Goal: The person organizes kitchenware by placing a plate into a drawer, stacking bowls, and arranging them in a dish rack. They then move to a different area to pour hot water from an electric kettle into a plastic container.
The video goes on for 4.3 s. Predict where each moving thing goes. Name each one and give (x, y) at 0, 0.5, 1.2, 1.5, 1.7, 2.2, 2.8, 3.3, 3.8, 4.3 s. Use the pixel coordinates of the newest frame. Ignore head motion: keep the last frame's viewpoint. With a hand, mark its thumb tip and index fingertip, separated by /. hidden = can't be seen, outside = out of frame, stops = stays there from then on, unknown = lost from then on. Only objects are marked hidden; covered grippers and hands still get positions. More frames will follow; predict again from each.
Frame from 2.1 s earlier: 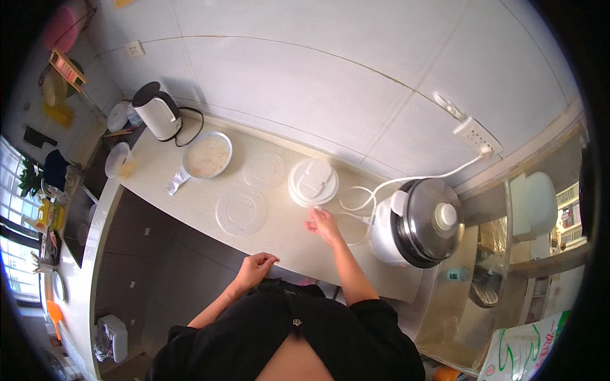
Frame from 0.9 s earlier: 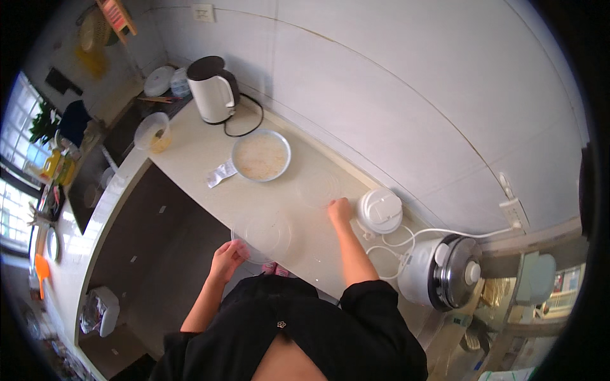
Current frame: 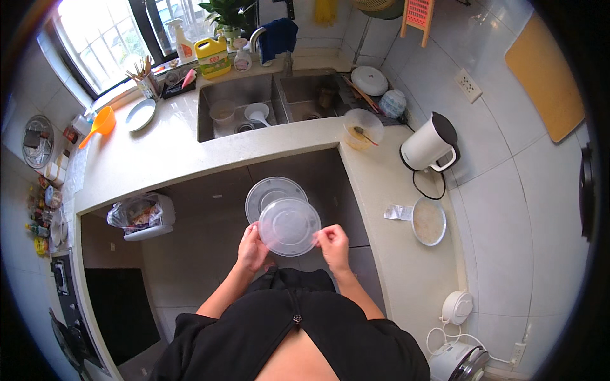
large clear plastic lid: (274, 202) (221, 167) (169, 146) (160, 138) (161, 138) (163, 143) stops
small clear plastic lid: (290, 227) (223, 173) (167, 136) (150, 123) (144, 120) (132, 112) stops
clear plastic container with spoon: (362, 130) (362, 130) (298, 105) (198, 104) (180, 102) (172, 97) stops
left hand: (256, 226)/(261, 221) (206, 195)/(215, 186) (164, 175)/(171, 168) (155, 160)/(162, 156) (153, 158)/(160, 156) (149, 155)/(150, 156) (143, 146)/(145, 146) (150, 156)/(152, 156) (142, 130)/(157, 136) (141, 139)/(148, 143)
right hand: (320, 231)/(322, 234) (358, 150)/(355, 153) (312, 128)/(314, 129) (219, 116)/(221, 116) (197, 111)/(199, 111) (201, 113)/(202, 119) (199, 135)/(197, 138) (197, 133)/(198, 134) (206, 122)/(203, 132) (200, 123)/(198, 131)

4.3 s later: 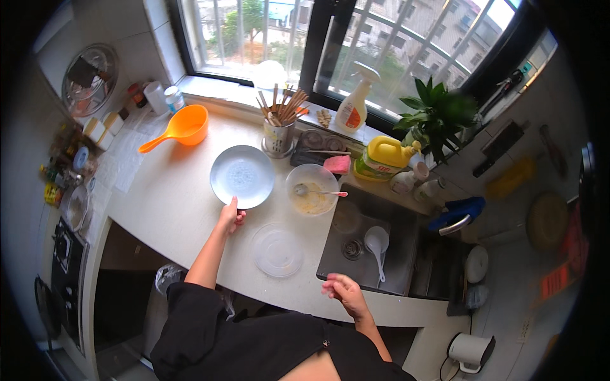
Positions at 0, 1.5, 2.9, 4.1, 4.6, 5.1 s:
pale blue plate: (242, 177) (133, 332) (123, 320) (131, 313) (128, 312) hidden
black dish rack drawer: (120, 306) (120, 306) (141, 317) (152, 337) (143, 335) (121, 319)
left hand: (234, 196)/(243, 209) (127, 343)/(127, 340) (149, 322)/(148, 322) (169, 355)/(169, 354) (159, 350)/(159, 346) (125, 328)/(124, 326)
right hand: (339, 277)/(330, 281) (147, 332)/(152, 331) (131, 324)/(137, 324) (130, 311)/(137, 308) (132, 317)/(136, 310) (151, 324)/(155, 322)

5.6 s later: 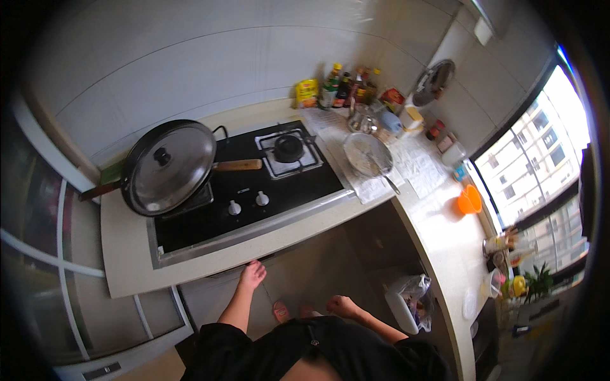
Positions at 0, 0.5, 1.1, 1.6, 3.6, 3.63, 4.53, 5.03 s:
black dish rack drawer: (250, 264) hidden hidden hidden (334, 286) (334, 286) hidden hidden
metal wok lid with black knob: (170, 168) (170, 168) (165, 164) (144, 148) hidden hidden hidden hidden
left hand: (255, 263)/(257, 261) (171, 186)/(174, 182) (153, 147)/(148, 145) (128, 134)/(127, 133) (346, 366)/(367, 362) (350, 368)/(371, 364) (447, 329)/(450, 328) (456, 325)/(458, 326)
right hand: (328, 304)/(329, 307) (310, 263)/(311, 262) (312, 245)/(312, 247) (293, 250)/(293, 252) (376, 348)/(373, 333) (380, 356)/(379, 341) outside outside

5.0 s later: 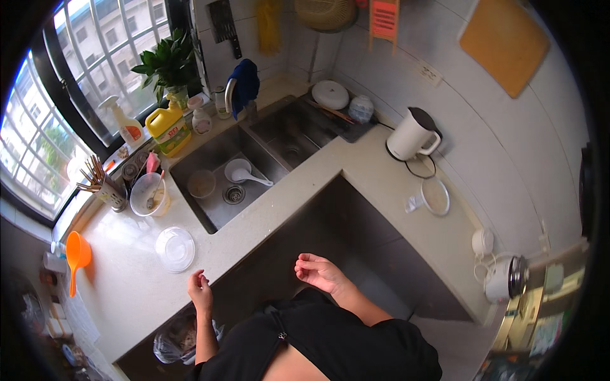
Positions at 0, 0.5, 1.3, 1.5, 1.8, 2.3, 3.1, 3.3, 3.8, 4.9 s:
bunch of wooden chopsticks: (333, 111) (333, 111) (333, 111) (330, 113) (325, 116) (317, 102) (197, 191) (86, 187) (88, 182) hidden
left hand: (203, 277)/(204, 272) (283, 225)/(279, 214) (272, 180)/(269, 180) (273, 178)/(272, 180) (273, 178)/(273, 181) (283, 141)/(286, 141) (181, 179)/(189, 179) (80, 182)/(86, 178) (82, 172)/(84, 174) (152, 167)/(149, 159)
right hand: (303, 262)/(302, 256) (286, 204)/(280, 210) (345, 130)/(346, 132) (345, 124)/(346, 120) (342, 127)/(343, 121) (318, 114)/(317, 123) (240, 221)/(240, 226) (233, 194)/(230, 196) (266, 184)/(265, 188) (330, 120)/(329, 122)

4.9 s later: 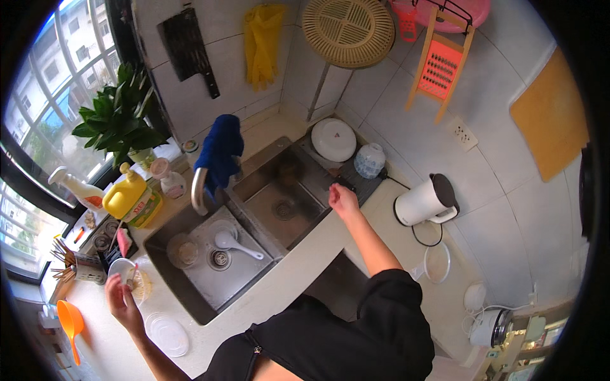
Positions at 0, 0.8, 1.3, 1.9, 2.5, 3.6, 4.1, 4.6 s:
white plate with blue pattern: (334, 139) (339, 139) (347, 124) (335, 255) (372, 247) (384, 243) stops
left hand: (123, 286)/(118, 277) (210, 294)/(213, 290) (231, 274)/(233, 271) (291, 266)/(294, 264) (344, 259)/(343, 251) (325, 145)/(335, 132) (328, 142)/(337, 133) (330, 139)/(340, 122)
right hand: (335, 184)/(333, 186) (330, 141)/(320, 140) (340, 134)/(339, 132) (346, 284)/(348, 282) (389, 264)/(386, 267) (400, 286)/(398, 288) (401, 295)/(399, 296) (398, 297)/(396, 297)

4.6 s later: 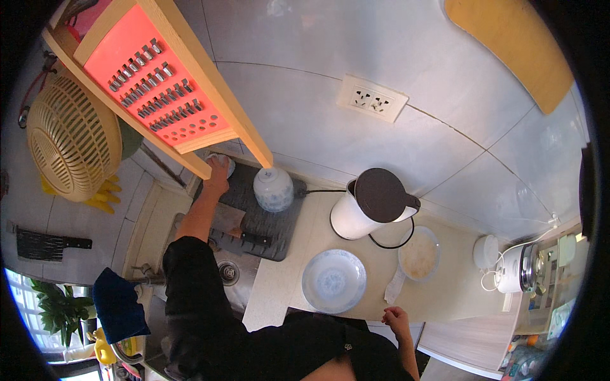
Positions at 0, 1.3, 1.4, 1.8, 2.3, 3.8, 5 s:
small white patterned bowl: (221, 166) (336, 284) (336, 283) (335, 286) (335, 286) (335, 286) hidden
stack of blue patterned bowls: (274, 189) (274, 189) (274, 189) (273, 186) (271, 185) (270, 200) (358, 278)
left hand: (224, 182)/(222, 157) (264, 228)/(265, 227) (259, 212)/(262, 214) (255, 193)/(267, 202) (257, 186)/(267, 197) (293, 214)/(280, 210) (338, 289)/(331, 264)
right hand: (386, 311)/(384, 311) (350, 289)/(348, 281) (349, 288)/(347, 281) (375, 293)/(372, 289) (382, 305)/(376, 305) (286, 217)/(288, 194) (373, 268)/(383, 254)

